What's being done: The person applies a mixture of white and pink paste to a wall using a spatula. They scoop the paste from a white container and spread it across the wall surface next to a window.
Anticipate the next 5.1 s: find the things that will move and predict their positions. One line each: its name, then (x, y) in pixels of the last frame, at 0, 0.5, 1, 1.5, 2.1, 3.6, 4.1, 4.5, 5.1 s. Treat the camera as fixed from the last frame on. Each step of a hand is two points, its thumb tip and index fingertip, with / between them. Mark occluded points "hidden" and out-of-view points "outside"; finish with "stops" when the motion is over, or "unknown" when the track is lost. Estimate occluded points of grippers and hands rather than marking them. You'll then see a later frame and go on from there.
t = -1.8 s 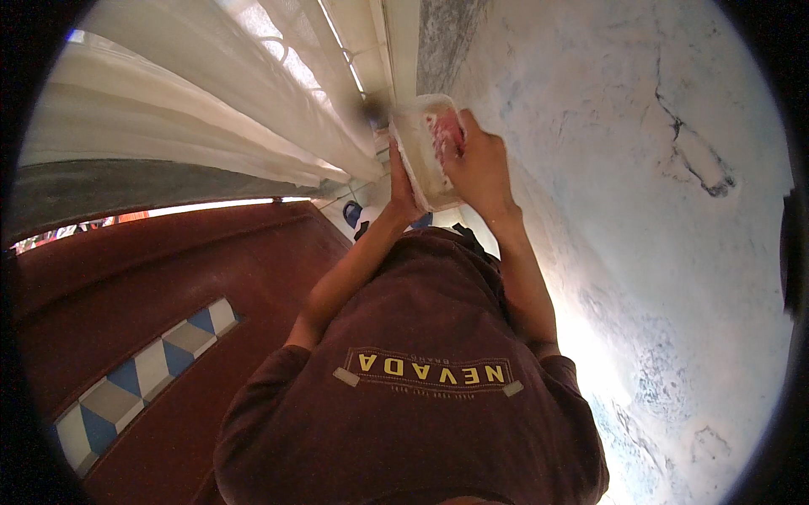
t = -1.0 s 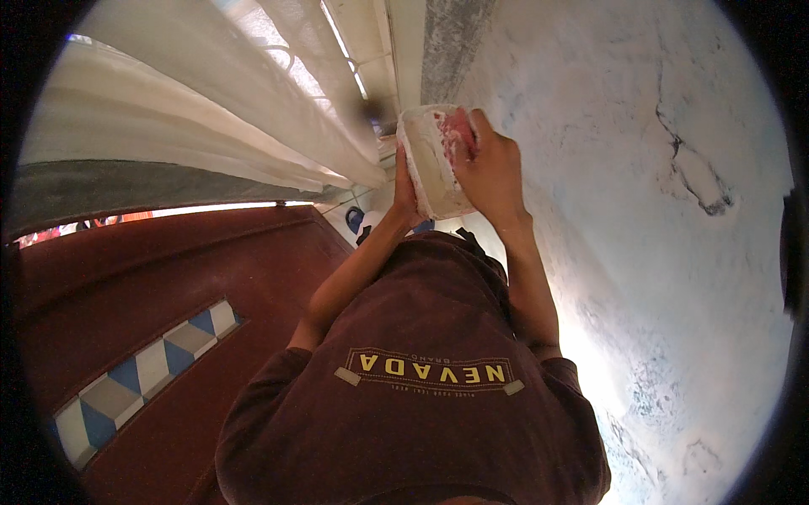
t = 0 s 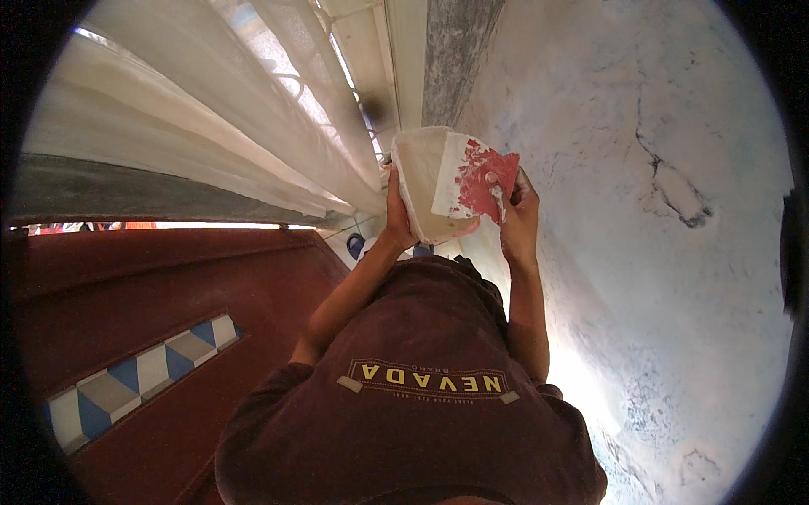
white plastic container: (431, 184) (440, 189) (437, 188) (420, 175) (416, 152) (399, 157) (407, 159) (410, 159) (395, 154)
red spatula: (475, 178) (476, 209) (497, 192) (493, 101) hidden hidden hidden hidden hidden
left hand: (393, 164)/(437, 159) (396, 168)/(441, 163) (392, 168)/(434, 159) (374, 160)/(416, 152) (372, 134)/(414, 131) (354, 139)/(397, 135) (360, 140)/(404, 134) (366, 138)/(410, 134) (351, 137)/(395, 130)
right hand: (491, 176)/(490, 171) (479, 212)/(479, 206) (504, 206)/(509, 190) (509, 114)/(515, 87) unknown

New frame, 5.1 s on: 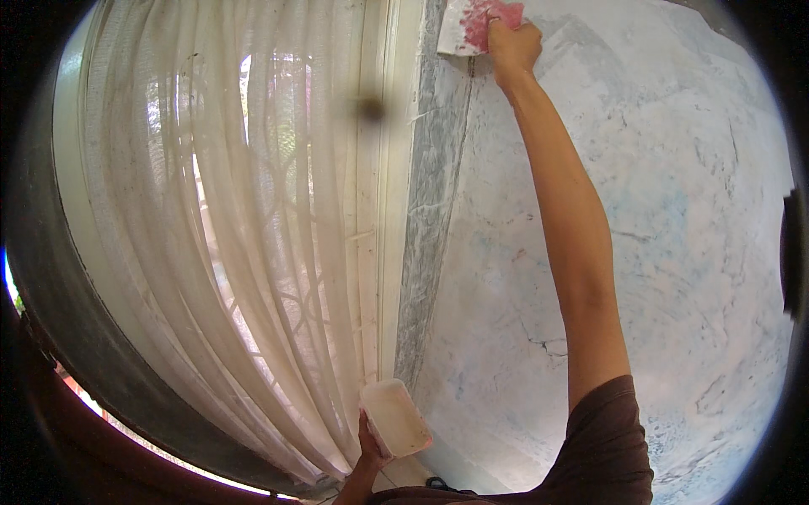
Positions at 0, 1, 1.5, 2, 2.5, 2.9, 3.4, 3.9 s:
red spatula: (477, 25) (454, 24) (469, 24) (476, 25) (443, 22) (438, 173) (471, 77) (478, 129)
right hand: (496, 22)/(502, 30) (470, 17)/(468, 23) (480, 16)/(487, 26) (494, 11)/(487, 10) (465, 51)/(453, 26) (457, 205)/(437, 177) (493, 72)/(484, 69) (496, 119)/(494, 114)

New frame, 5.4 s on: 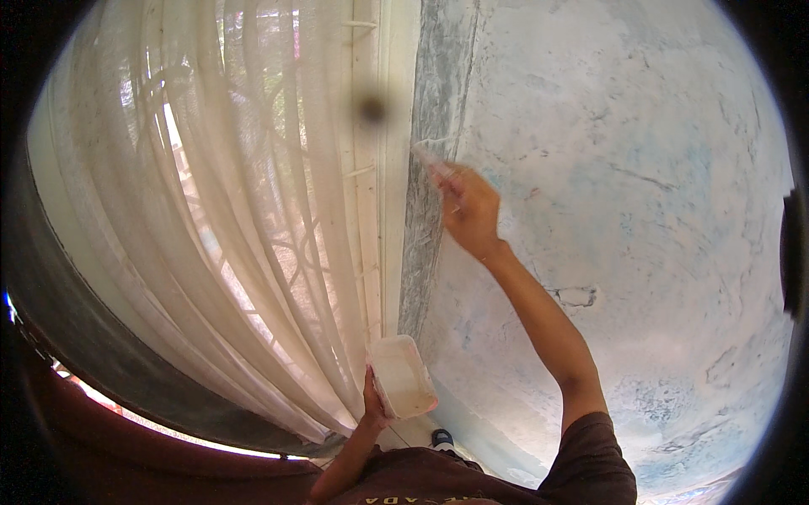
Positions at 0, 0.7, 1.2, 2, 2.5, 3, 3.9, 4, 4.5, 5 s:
white plastic container: (402, 377) (399, 375) (400, 374) (414, 378) (400, 372) (399, 373) (403, 359) (404, 361) (411, 367) (394, 363)
red spatula: (432, 164) (461, 103) outside (434, 241) (434, 145) (427, 259) (435, 5) (427, 60) (483, 37) outside
left hand: (369, 364)/(407, 357) (365, 369)/(394, 362) (364, 367)/(396, 358) (379, 367)/(417, 358) (367, 366)/(395, 356) (365, 364)/(393, 355) (367, 353)/(399, 342) (367, 355)/(400, 344) (377, 360)/(405, 351) (353, 359)/(382, 345)
right hand: (442, 179)/(440, 160) (477, 99)/(479, 95) outside (456, 249)/(434, 235) (447, 176)/(434, 152) (450, 271)/(435, 255) (462, 34)/(438, 5) (449, 93)/(428, 64) (508, 27)/(496, 22) outside

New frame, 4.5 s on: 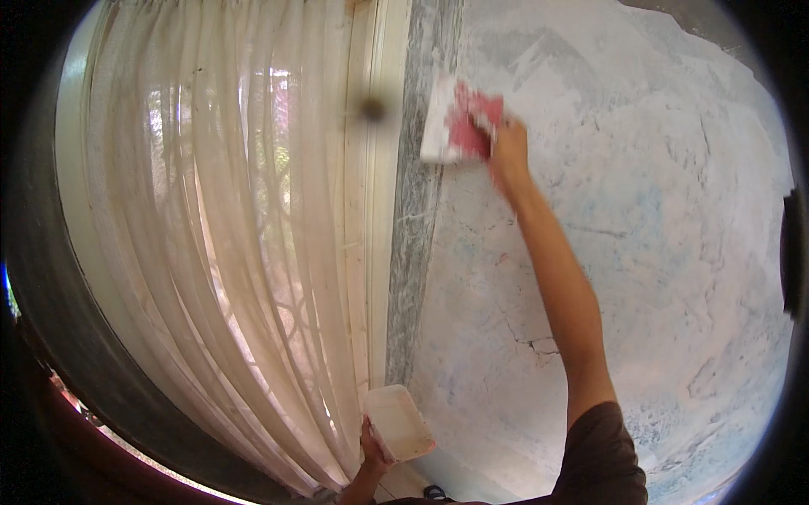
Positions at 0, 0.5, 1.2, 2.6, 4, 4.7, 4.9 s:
white plastic container: (399, 423) (383, 418) (379, 419) (386, 418) (397, 456) stops
red spatula: (459, 122) (437, 40) (430, 41) (476, 292) (401, 79) (456, 60) (439, 44)
left hand: (366, 416)/(393, 409) (344, 414)/(371, 403) (346, 414)/(369, 404) (351, 407)/(379, 398) (361, 459)/(382, 441) stops
right hand: (479, 113)/(470, 108) (454, 29)/(452, 38) (448, 28)/(448, 38) (480, 316)/(463, 307) (417, 65)/(408, 73) (468, 61)/(471, 51) (453, 50)/(439, 33)

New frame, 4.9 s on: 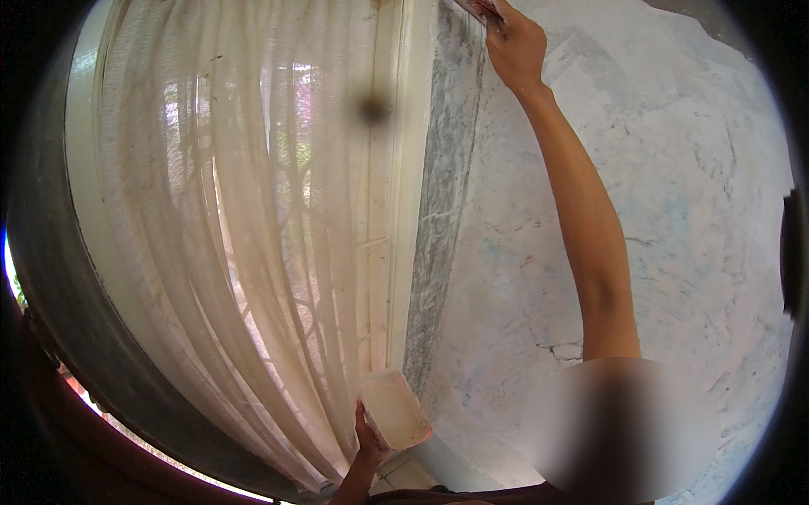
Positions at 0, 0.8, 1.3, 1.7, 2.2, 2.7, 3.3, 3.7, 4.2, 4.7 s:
red spatula: (480, 10) (456, 53) (488, 9) (475, 20) (471, 18) (465, 139) (506, 10) (470, 83) (497, 81) (466, 43)
left hand: (357, 402)/(382, 393) (360, 400)/(388, 392) (365, 399)/(393, 391) (364, 397)/(399, 389) (366, 397)/(397, 389) (374, 399)/(402, 393) (367, 400)/(395, 391) (366, 401)/(395, 393) (367, 403)/(396, 394) (359, 404)/(389, 394)
right hand: (492, 15)/(481, 2) (486, 73)/(469, 56) (496, 16)/outside (500, 37)/(483, 19) (497, 40)/(479, 22) (485, 163)/(466, 140) (511, 22)/(499, 4) (493, 115)/(480, 95) (519, 104)/(506, 81) (487, 69)/(472, 45)

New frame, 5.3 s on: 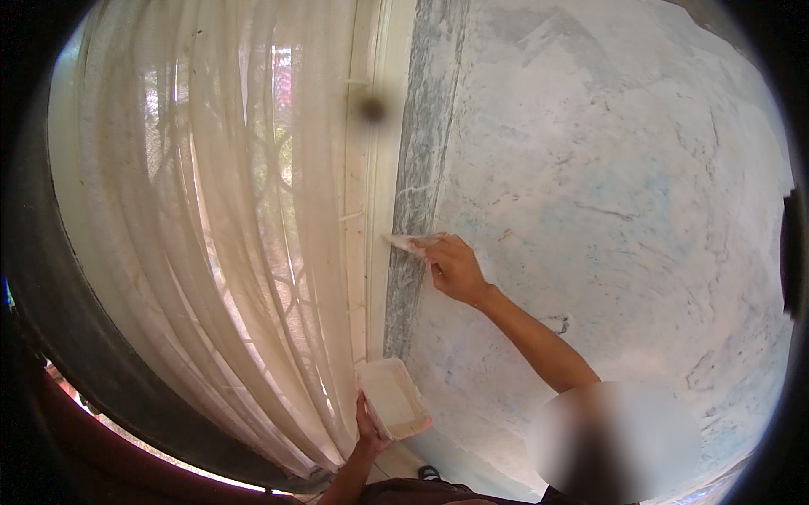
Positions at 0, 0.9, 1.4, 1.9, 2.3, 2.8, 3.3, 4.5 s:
red spatula: (413, 245) (409, 155) (437, 92) (455, 130) (446, 38) (408, 259) (434, 48) (402, 126)
left hand: (360, 391)/(394, 382) (351, 391)/(381, 381) (352, 392)/(382, 383) (346, 392)/(376, 383) (353, 392)/(385, 383) (358, 390)/(397, 382) (355, 391)/(393, 381) (351, 392)/(378, 382)
right hand: (433, 252)/(417, 240) (417, 186)/(404, 160) (459, 78)/(449, 81) (471, 123)/(475, 117) (458, 49)/(449, 35) (426, 273)/(411, 260) (444, 75)/(438, 56) (418, 152)/(399, 132)

